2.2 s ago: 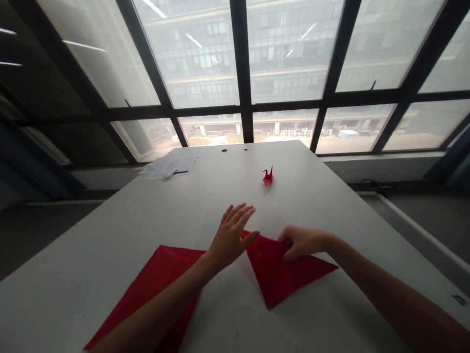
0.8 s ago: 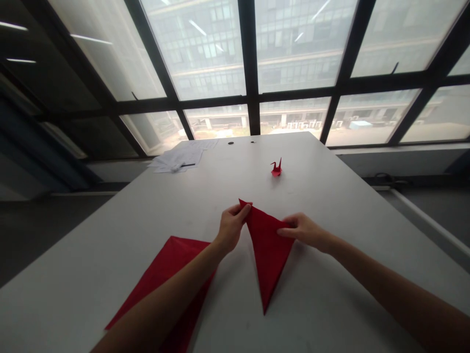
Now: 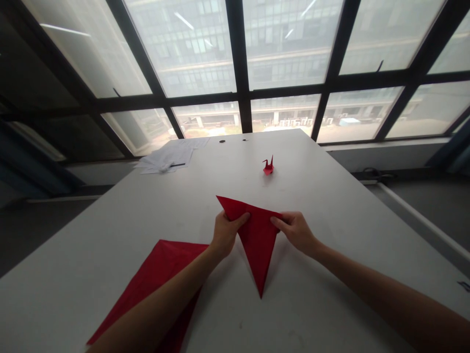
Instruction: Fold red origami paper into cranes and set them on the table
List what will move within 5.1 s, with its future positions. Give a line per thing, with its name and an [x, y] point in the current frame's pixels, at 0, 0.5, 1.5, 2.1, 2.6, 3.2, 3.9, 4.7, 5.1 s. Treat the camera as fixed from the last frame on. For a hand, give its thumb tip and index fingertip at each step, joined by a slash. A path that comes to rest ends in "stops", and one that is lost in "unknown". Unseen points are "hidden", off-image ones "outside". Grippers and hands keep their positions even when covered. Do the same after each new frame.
left hand: [249, 214]/[245, 211] [249, 215]/[245, 211] [249, 215]/[244, 210] [250, 214]/[244, 210] [249, 215]/[245, 211] [250, 214]/[245, 210] [230, 198]/[235, 197] [223, 196]/[230, 195] [236, 202]/[240, 199]

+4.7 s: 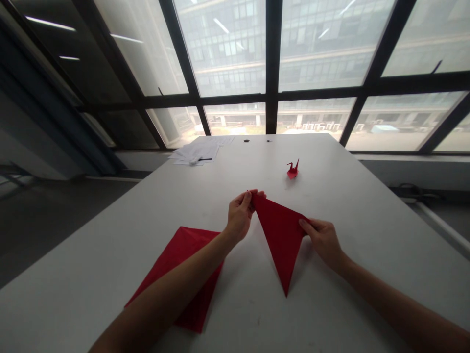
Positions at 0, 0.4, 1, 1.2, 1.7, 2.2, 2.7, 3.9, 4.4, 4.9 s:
left hand: [251, 192]/[257, 192] [262, 200]/[265, 198] [254, 194]/[259, 192] [254, 193]/[258, 193] [250, 191]/[255, 191] [247, 192]/[252, 190] [260, 198]/[263, 197] [272, 226]/[267, 207] [276, 228]/[275, 206] [295, 279]/[301, 237]
right hand: [300, 220]/[294, 226] [299, 220]/[295, 228] [298, 222]/[295, 230] [299, 222]/[295, 229] [298, 222]/[294, 230] [297, 223]/[293, 231] [297, 221]/[293, 229] [294, 223]/[295, 233] [296, 223]/[295, 232] [298, 223]/[301, 233]

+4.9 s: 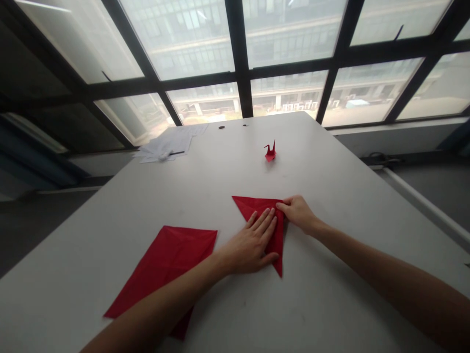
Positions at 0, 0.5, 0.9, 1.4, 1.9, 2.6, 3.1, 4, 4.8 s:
red origami paper sheet: [266, 222] [267, 221] [270, 198] [273, 189] [277, 184] [277, 182] [280, 181] stops
left hand: [278, 258]/[280, 218] [284, 271]/[282, 221] [257, 211]/[247, 189] [272, 218]/[276, 224] [277, 230]/[278, 232] [276, 229]/[273, 232] [273, 224]/[273, 234] [267, 221]/[264, 232] [264, 210]/[270, 223]
right hand: [277, 206]/[281, 215] [276, 205]/[282, 215] [286, 188]/[285, 194] [290, 182]/[288, 189] [295, 179]/[293, 184] [295, 178]/[294, 182] stops

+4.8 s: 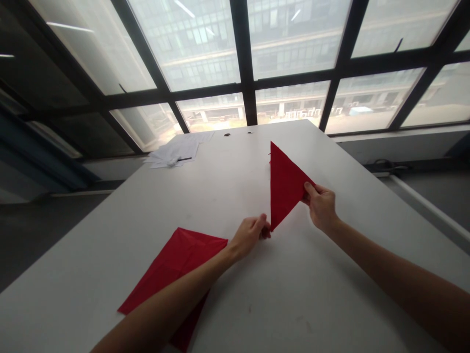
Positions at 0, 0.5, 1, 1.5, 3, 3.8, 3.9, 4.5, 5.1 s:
red origami paper sheet: [286, 185] [283, 192] [288, 186] [269, 215] [274, 210] [281, 207] [280, 208] [273, 211] [274, 210]
left hand: [269, 215]/[275, 229] [280, 228]/[279, 231] [278, 229]/[276, 227] [263, 207]/[266, 209] [246, 208]/[249, 189] [259, 216]/[259, 207] [260, 214]/[258, 211] [260, 220]/[262, 203] [257, 215]/[258, 217]
right hand: [303, 183]/[301, 186] [299, 186]/[297, 189] [305, 183]/[303, 185] [283, 201]/[280, 206] [295, 195]/[299, 204] [304, 195]/[303, 186] [301, 197]/[298, 184] [286, 212]/[281, 203] [291, 202]/[286, 201]

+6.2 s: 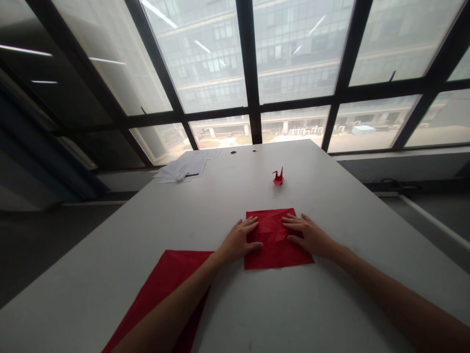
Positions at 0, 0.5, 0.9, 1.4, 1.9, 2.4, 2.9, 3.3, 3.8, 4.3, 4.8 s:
left hand: [262, 245]/[262, 221] [261, 240]/[262, 223] [258, 235]/[263, 230] [257, 229]/[261, 228] [259, 233]/[263, 230] [259, 231]/[265, 227] [259, 231]/[266, 226] [259, 230]/[265, 222] [262, 234]/[268, 229] [264, 241]/[267, 239] [266, 243]/[268, 244]
right hand: [288, 237]/[279, 225] [290, 237]/[281, 224] [291, 228]/[287, 230] [292, 227]/[285, 227] [290, 231]/[284, 229] [291, 228]/[285, 227] [292, 226]/[283, 224] [291, 227]/[283, 225] [291, 227]/[285, 228] [287, 234]/[283, 234] [288, 234]/[282, 228]

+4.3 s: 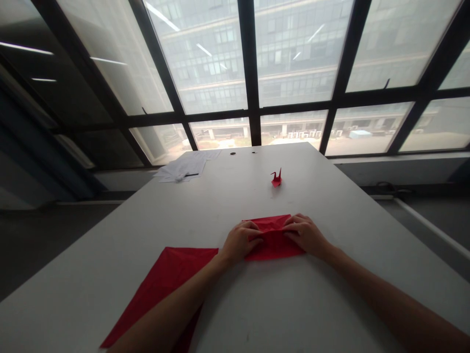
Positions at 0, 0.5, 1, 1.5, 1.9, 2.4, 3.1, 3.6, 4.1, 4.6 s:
left hand: [262, 240]/[265, 238] [265, 241]/[266, 243] [260, 234]/[259, 239] [260, 234]/[258, 240] [254, 225]/[258, 226] [261, 238]/[264, 225] [257, 237]/[260, 222] [254, 232]/[257, 231] stops
right hand: [285, 233]/[280, 233] [285, 233]/[280, 227] [277, 243]/[279, 235] [277, 243]/[279, 246] [284, 233]/[283, 238] [287, 232]/[285, 238] [291, 231]/[289, 236] [289, 231]/[285, 232] [292, 226]/[290, 231] [291, 227]/[289, 232]

